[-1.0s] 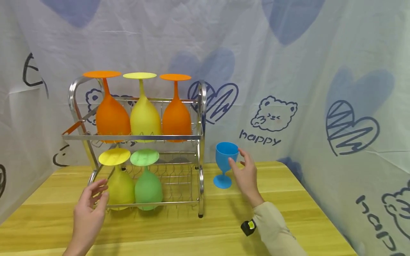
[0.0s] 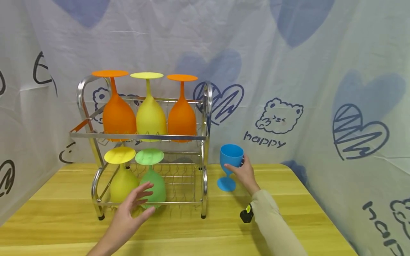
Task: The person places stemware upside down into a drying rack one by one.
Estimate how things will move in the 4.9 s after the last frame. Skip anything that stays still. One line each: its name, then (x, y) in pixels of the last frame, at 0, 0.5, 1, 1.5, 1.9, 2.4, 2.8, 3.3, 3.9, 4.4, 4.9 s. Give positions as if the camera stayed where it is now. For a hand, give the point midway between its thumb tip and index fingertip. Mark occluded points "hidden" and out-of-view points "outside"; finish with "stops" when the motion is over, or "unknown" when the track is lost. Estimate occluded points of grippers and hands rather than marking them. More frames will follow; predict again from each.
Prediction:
blue plastic goblet: (230, 164) (235, 168) (230, 175) (222, 186) (221, 193) (219, 199) (219, 196) (214, 183) (215, 182) stops
left hand: (155, 190) (159, 188) (166, 183) (185, 185) (201, 187) (208, 190) (204, 187) (189, 179) (187, 178) (188, 178) (170, 182)
right hand: (231, 157) (234, 160) (228, 168) (218, 183) (215, 189) (211, 196) (210, 195) (223, 189) (221, 176) stops

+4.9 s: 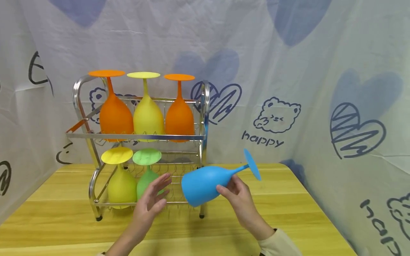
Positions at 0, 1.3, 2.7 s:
blue plastic goblet: (215, 181) (190, 175) (177, 179)
left hand: (168, 183) (93, 178) (98, 180)
right hand: (216, 174) (190, 168) (177, 173)

